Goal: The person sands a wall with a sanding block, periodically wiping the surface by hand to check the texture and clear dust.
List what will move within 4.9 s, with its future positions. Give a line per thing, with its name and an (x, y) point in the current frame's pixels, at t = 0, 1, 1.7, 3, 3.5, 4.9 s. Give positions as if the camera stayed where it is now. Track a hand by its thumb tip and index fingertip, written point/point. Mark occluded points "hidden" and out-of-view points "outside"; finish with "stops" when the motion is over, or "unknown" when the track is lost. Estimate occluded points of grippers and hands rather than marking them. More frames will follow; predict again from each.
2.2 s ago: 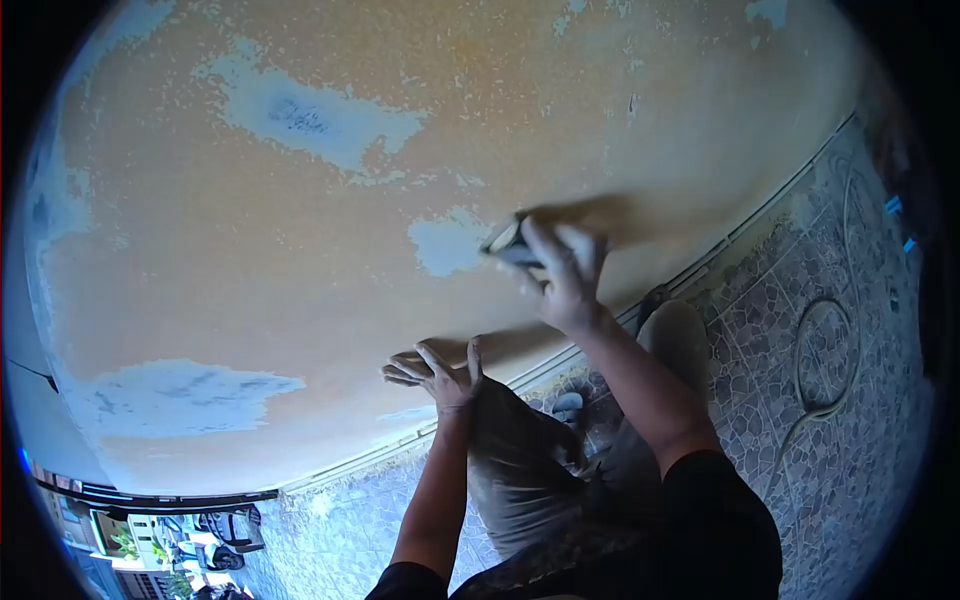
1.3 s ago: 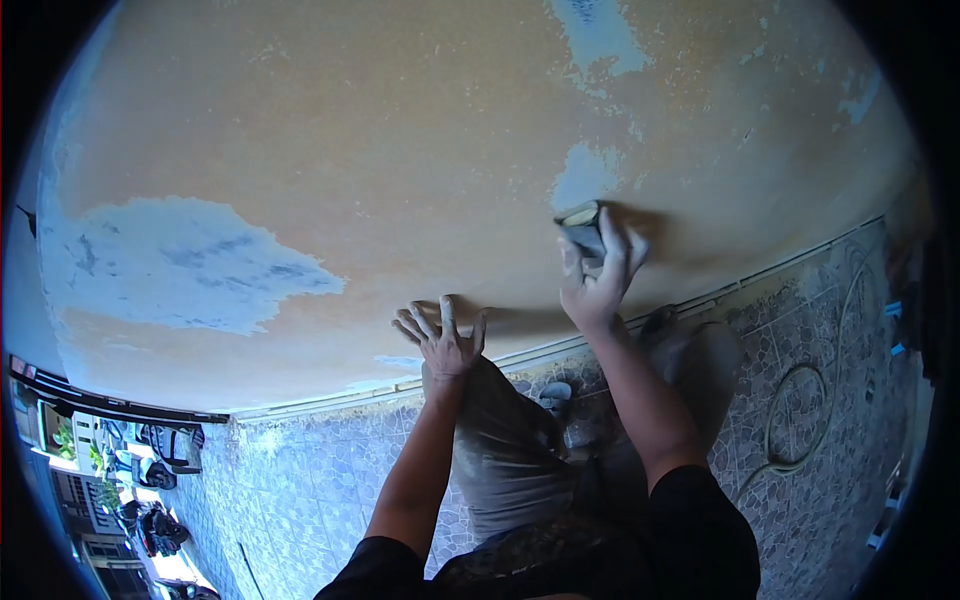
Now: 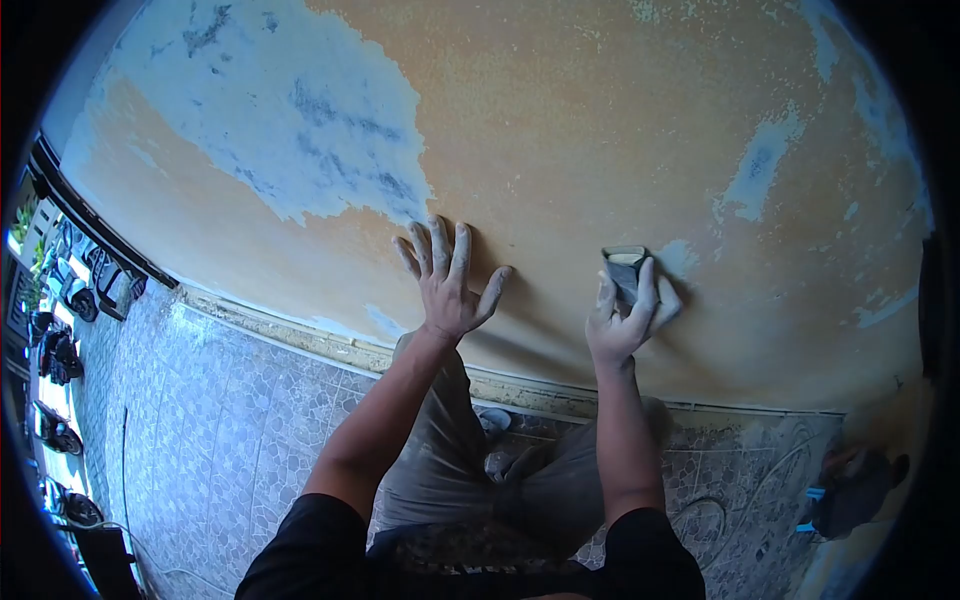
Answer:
wooden sanding block with dark sandpaper: (630, 276) (662, 238) (500, 269) (562, 367) (567, 370) (551, 355)
right hand: (606, 273)/(647, 260) (635, 231)/(690, 218) (493, 280)/(496, 254) (561, 361)/(562, 357) (569, 361)/(568, 357) (558, 350)/(574, 363)

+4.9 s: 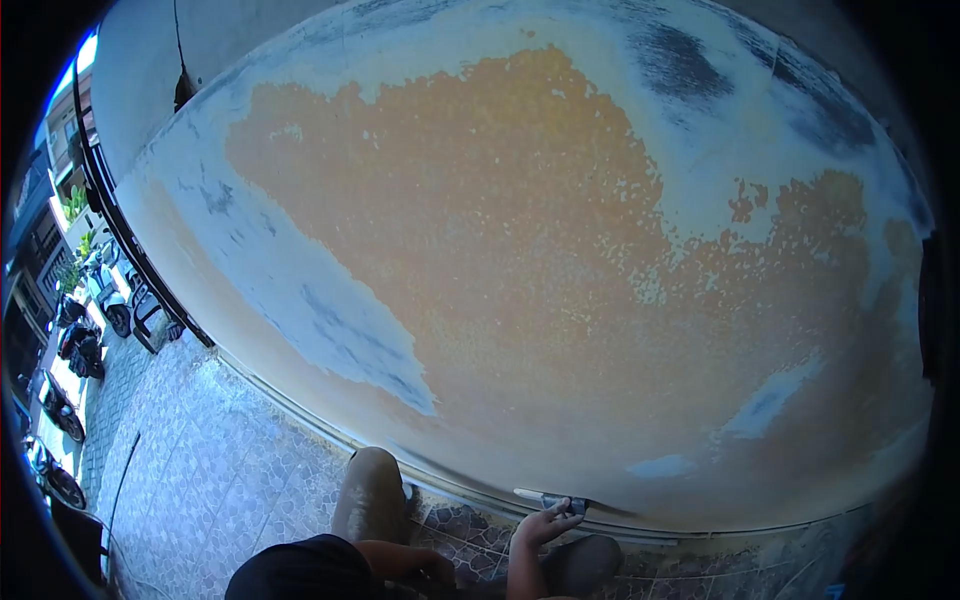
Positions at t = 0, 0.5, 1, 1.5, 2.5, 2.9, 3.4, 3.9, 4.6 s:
wooden sanding block with dark sandpaper: (558, 504) (528, 511) (497, 501) (501, 511) (485, 491) (473, 496) (473, 451) (470, 447) (551, 415)
left hand: (437, 588)/(448, 592) (464, 527)/(477, 494) (476, 381)/(416, 277) (505, 451)/(522, 414) (434, 449)/(426, 424) stops
right hand: (565, 502)/(580, 512) (531, 508)/(547, 509) (502, 500)/(512, 493) (506, 508)/(517, 500) (521, 487)/(503, 448) (465, 513)/(504, 479) (470, 453)/(462, 450) (464, 453)/(461, 447) (517, 405)/(583, 400)

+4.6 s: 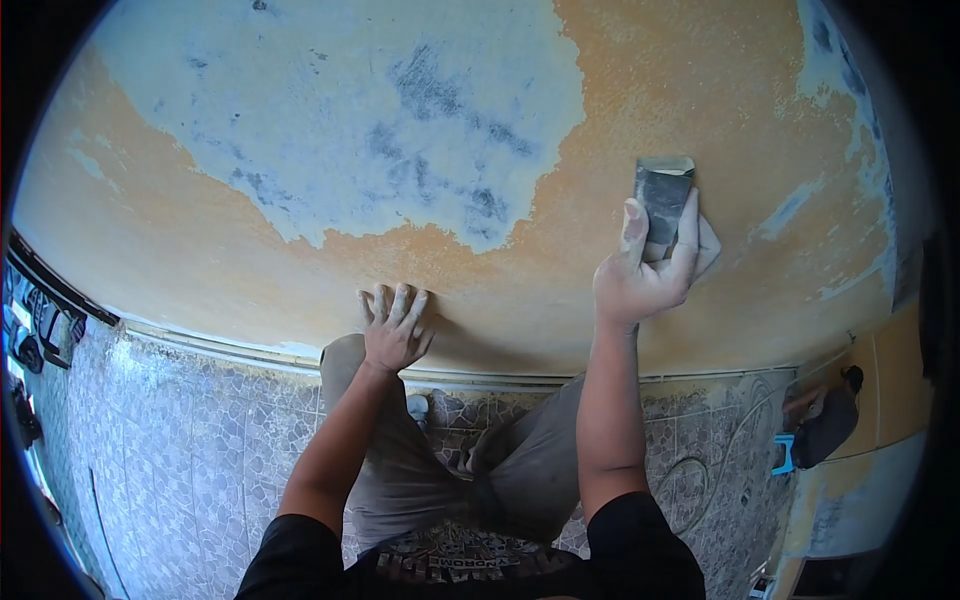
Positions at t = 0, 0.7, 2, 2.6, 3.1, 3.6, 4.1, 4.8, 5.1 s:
wooden sanding block with dark sandpaper: (662, 206) (496, 299) (686, 196) (573, 249) (531, 271) (521, 272) (497, 279) (581, 262) (506, 310)
right hand: (626, 201)/(687, 190) (494, 299)/(516, 277) (630, 197)/(685, 188) (552, 252)/(593, 232) (517, 280)/(542, 258) (507, 285)/(529, 265) (495, 290)/(513, 269) (564, 266)/(602, 249) (510, 314)/(515, 297)

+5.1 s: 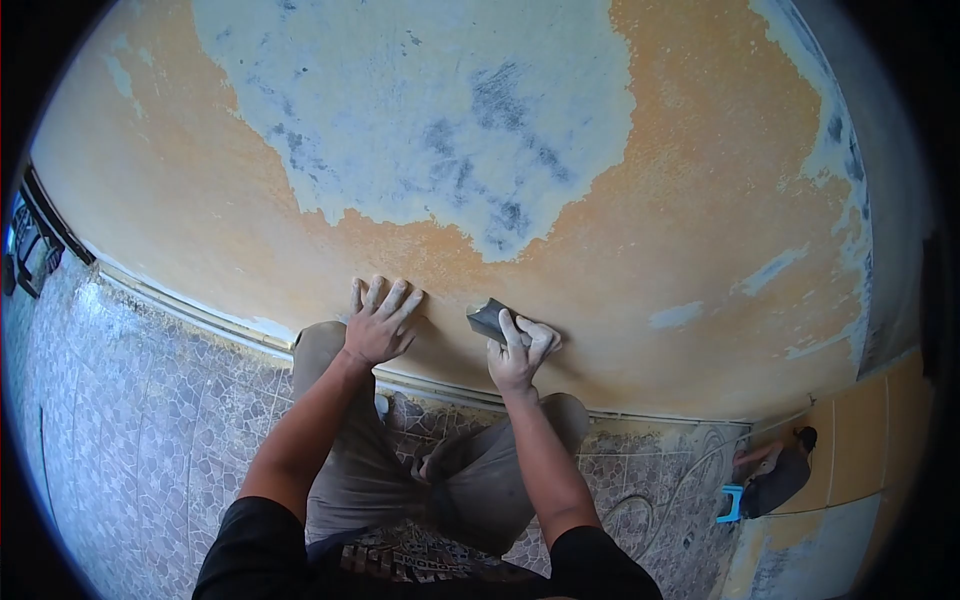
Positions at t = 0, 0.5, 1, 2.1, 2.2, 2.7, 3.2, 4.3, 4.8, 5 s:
wooden sanding block with dark sandpaper: (495, 322) (483, 322) (542, 307) (667, 290) (553, 301) (493, 312) (484, 317) (676, 272) (623, 271) (480, 306)
right hand: (497, 327)/(506, 311) (487, 330)/(491, 309) (529, 313)/(558, 296) (647, 278)/(680, 286) (535, 303)/(572, 289) (487, 320)/(505, 302) (489, 327)/(500, 308) (624, 261)/(665, 266) (588, 262)/(638, 263) (478, 319)/(491, 298)

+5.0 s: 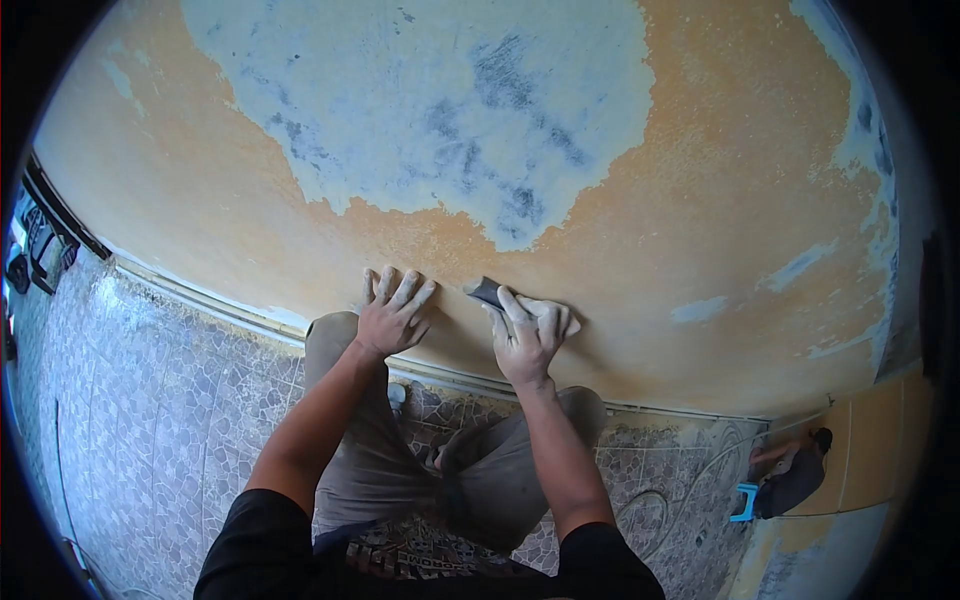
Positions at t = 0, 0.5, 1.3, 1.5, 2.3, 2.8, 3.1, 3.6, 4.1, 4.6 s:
wooden sanding block with dark sandpaper: (495, 297) (558, 293) (495, 305) (659, 269) (653, 271) (681, 262) (543, 283) (578, 273) (622, 274) (673, 269)
right hand: (492, 310)/(506, 289) (537, 294)/(576, 282) (487, 316)/(501, 295) (630, 261)/(672, 267) (625, 263)/(670, 266) (623, 250)/(675, 253) (531, 292)/(560, 274) (560, 276)/(598, 262) (598, 271)/(646, 268) (633, 258)/(679, 264)

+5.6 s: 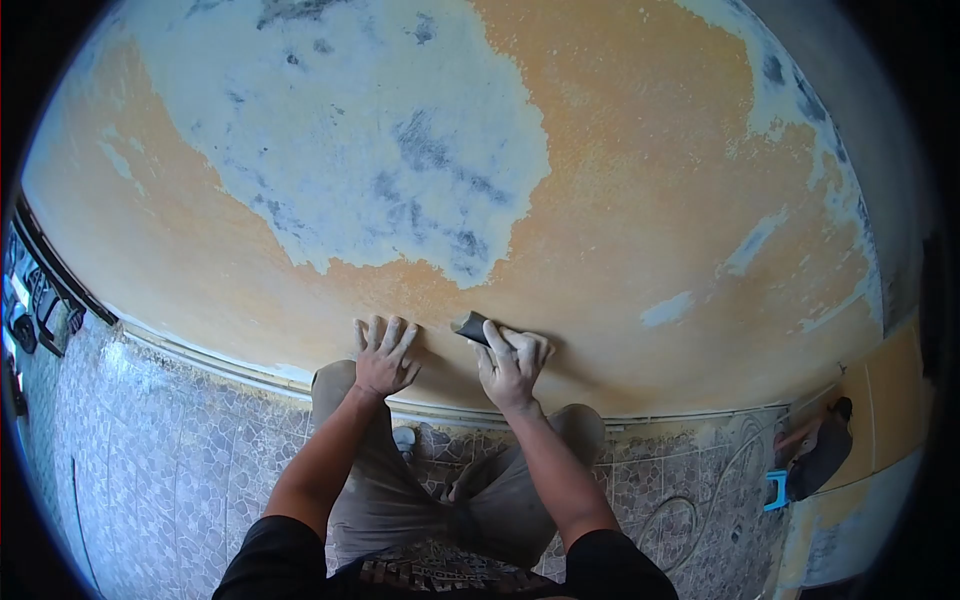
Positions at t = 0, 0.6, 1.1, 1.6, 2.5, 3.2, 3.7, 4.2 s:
wooden sanding block with dark sandpaper: (483, 331) (467, 402) (492, 401) (462, 413) (451, 401) (481, 335) (525, 286) (503, 286)
left hand: (417, 362)/(414, 325) (542, 331)/(546, 272) (492, 406)/(494, 356) (455, 400)/(452, 385) (454, 393)/(446, 376) (485, 351)/(510, 347) (519, 294)/(547, 290) (508, 291)/(519, 274)
right hand: (478, 343)/(500, 317) (457, 402)/(466, 392) (506, 387)/(488, 383) (477, 401)/(456, 398) (462, 410)/(448, 403) (483, 388)/(474, 385) (470, 389)/(464, 384) (473, 390)/(469, 385)

